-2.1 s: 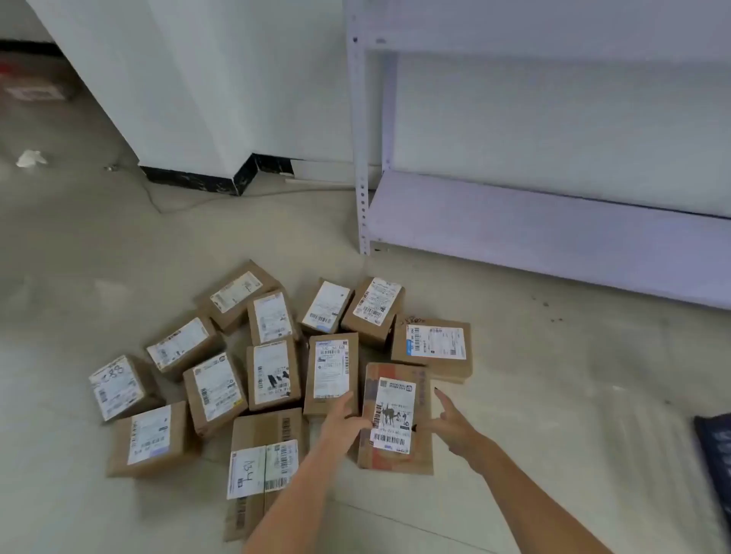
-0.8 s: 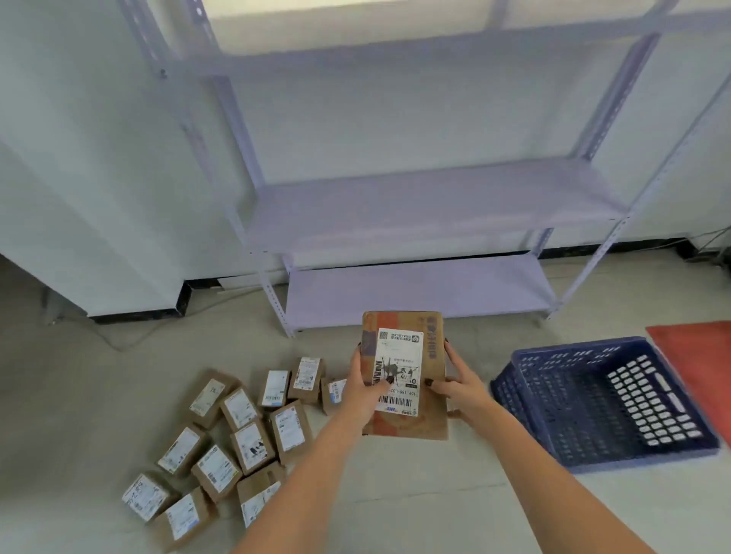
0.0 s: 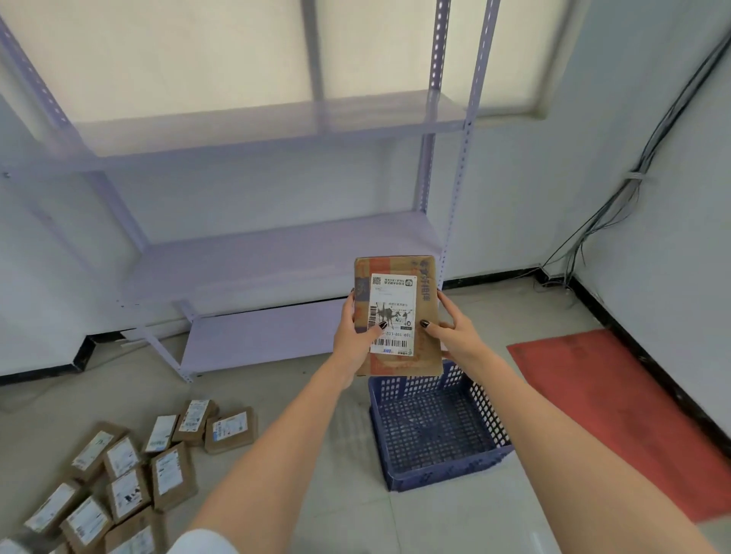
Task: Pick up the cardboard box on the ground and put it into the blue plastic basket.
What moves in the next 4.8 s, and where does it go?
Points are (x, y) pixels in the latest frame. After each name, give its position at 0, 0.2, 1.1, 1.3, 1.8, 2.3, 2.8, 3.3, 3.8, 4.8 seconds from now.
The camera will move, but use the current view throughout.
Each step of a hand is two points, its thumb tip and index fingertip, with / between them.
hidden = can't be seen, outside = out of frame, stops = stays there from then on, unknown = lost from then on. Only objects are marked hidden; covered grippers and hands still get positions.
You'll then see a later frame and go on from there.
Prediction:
cardboard box with red tape: (396, 315) (418, 306) (415, 405) (408, 414) (397, 417) (399, 412) (397, 421) stops
left hand: (381, 324)/(358, 291) (401, 314)/(379, 285) (408, 408)/(388, 395) (401, 417)/(383, 406) (397, 420)/(385, 410) (395, 407)/(388, 402) (398, 367)/(385, 360) (354, 384)/(328, 374) (115, 528)/(100, 517) outside/(2, 549)
right hand: (423, 327)/(435, 292) (442, 314)/(450, 285) (429, 408)/(429, 394) (421, 416)/(420, 403) (408, 418)/(410, 406) (406, 406)/(410, 395) (409, 377)/(409, 363) (369, 380)/(367, 355) (133, 517)/(153, 472) (13, 538)/(47, 504)

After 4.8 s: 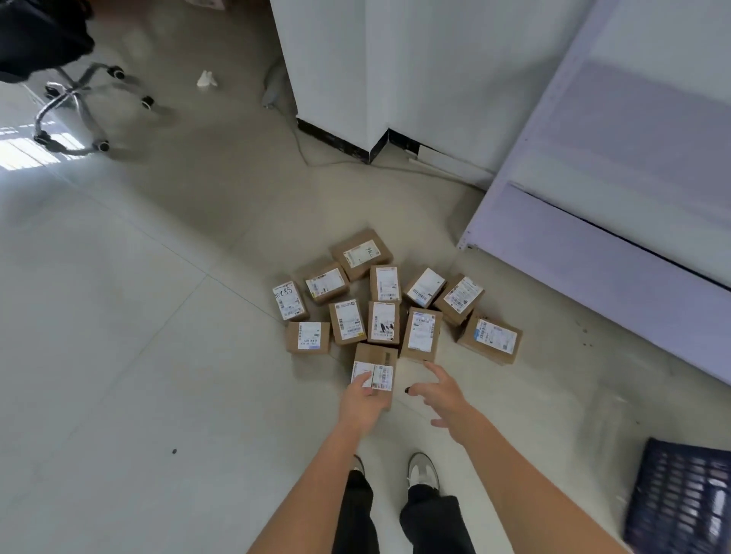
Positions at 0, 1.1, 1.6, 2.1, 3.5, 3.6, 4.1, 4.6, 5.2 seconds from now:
large cardboard box marked 134: (373, 372) (378, 384) (473, 420) outside outside outside outside outside outside
left hand: (386, 396)/(372, 373) (371, 382)/(360, 367) (465, 423)/(448, 376) outside outside outside outside outside outside
right hand: (406, 391)/(420, 361) (381, 389)/(398, 374) (496, 444)/(522, 415) outside outside outside outside outside outside

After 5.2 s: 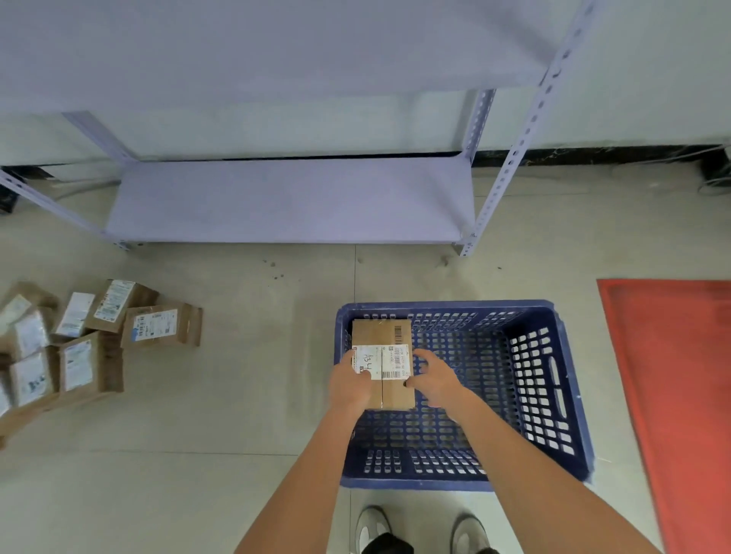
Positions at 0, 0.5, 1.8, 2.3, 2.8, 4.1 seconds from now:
cardboard box with long white label: (87, 366) (87, 366) (87, 366) (87, 366) (88, 364) outside
left hand: (364, 369)/(361, 349) (237, 521)/(227, 398) outside outside (67, 381)/(58, 372) outside
right hand: (403, 383)/(415, 352) (358, 490)/(367, 366) outside outside (78, 378)/(104, 345) outside/(41, 336)

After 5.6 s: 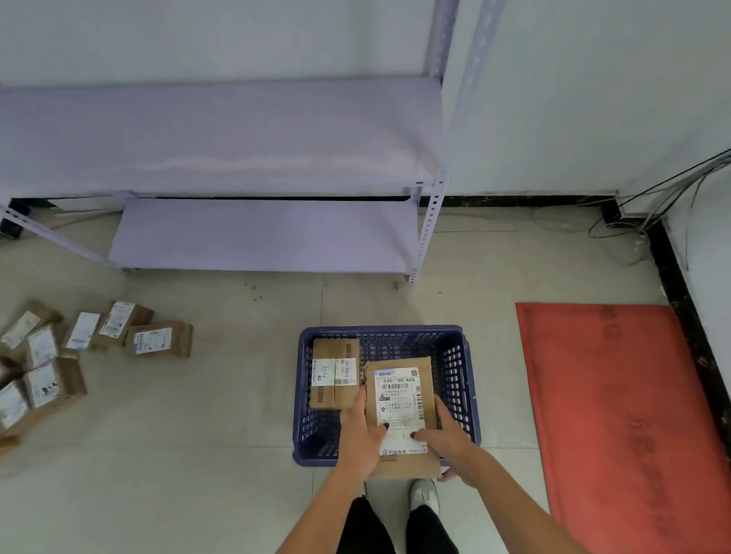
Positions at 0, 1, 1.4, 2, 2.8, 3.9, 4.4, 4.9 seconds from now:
cardboard box with long white label: (402, 417) (379, 372) (379, 371) (377, 370) (377, 370) (377, 370) (377, 370) hidden
left hand: (385, 426)/(368, 380) (377, 381)/(366, 362) (378, 382)/(372, 365) (371, 373)/(357, 349) (279, 484)/(245, 415) outside outside (6, 372)/(14, 358)
right hand: (415, 439)/(429, 396) (383, 380)/(397, 363) (380, 380)/(398, 362) (387, 380)/(402, 354) (295, 486)/(324, 396) outside outside (32, 352)/(60, 327)

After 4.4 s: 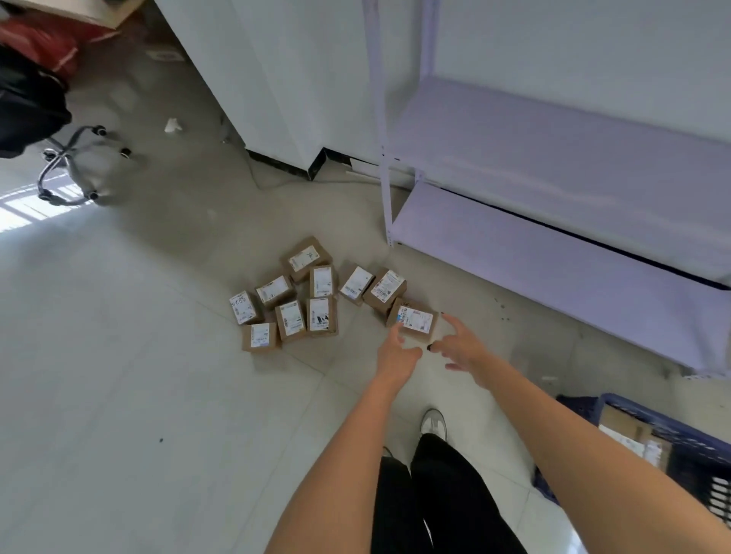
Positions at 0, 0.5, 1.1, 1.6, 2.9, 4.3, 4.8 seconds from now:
cardboard box with blue-edged label and handwriting: (413, 320) (413, 320) (415, 325) (406, 320) outside outside (648, 477)
left hand: (418, 351)/(402, 323) (390, 324)/(383, 311) (401, 325)/(384, 330) (399, 315)/(396, 309) outside outside (683, 483)/(667, 453)
right hand: (430, 348)/(437, 316) (413, 317)/(423, 300) (415, 313)/(419, 302) (415, 314)/(424, 301) outside outside (691, 499)/(704, 487)

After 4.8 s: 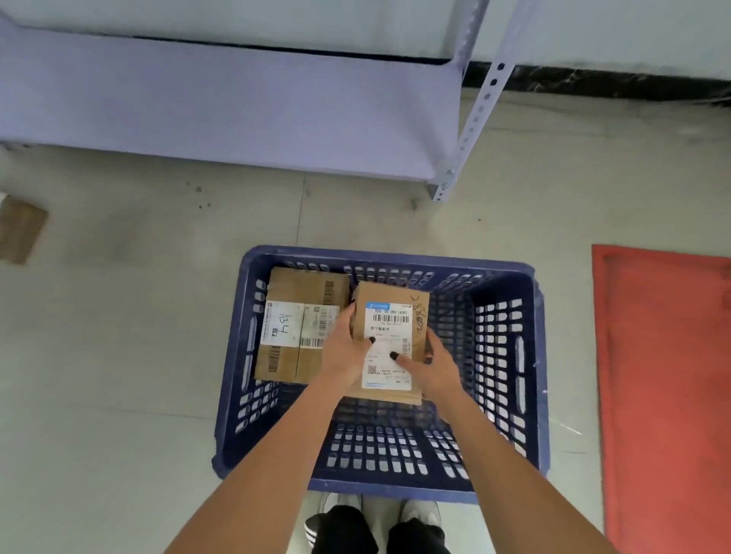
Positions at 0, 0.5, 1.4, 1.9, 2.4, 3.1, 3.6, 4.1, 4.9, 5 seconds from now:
cardboard box with blue-edged label and handwriting: (388, 344) (382, 325) (378, 321) (378, 321) (378, 321) hidden hidden hidden hidden hidden
left hand: (370, 339)/(354, 303) (359, 318)/(348, 294) (362, 453)/(311, 310) unknown
right hand: (391, 357)/(424, 329) (381, 336)/(418, 311) (409, 494)/(498, 349) unknown

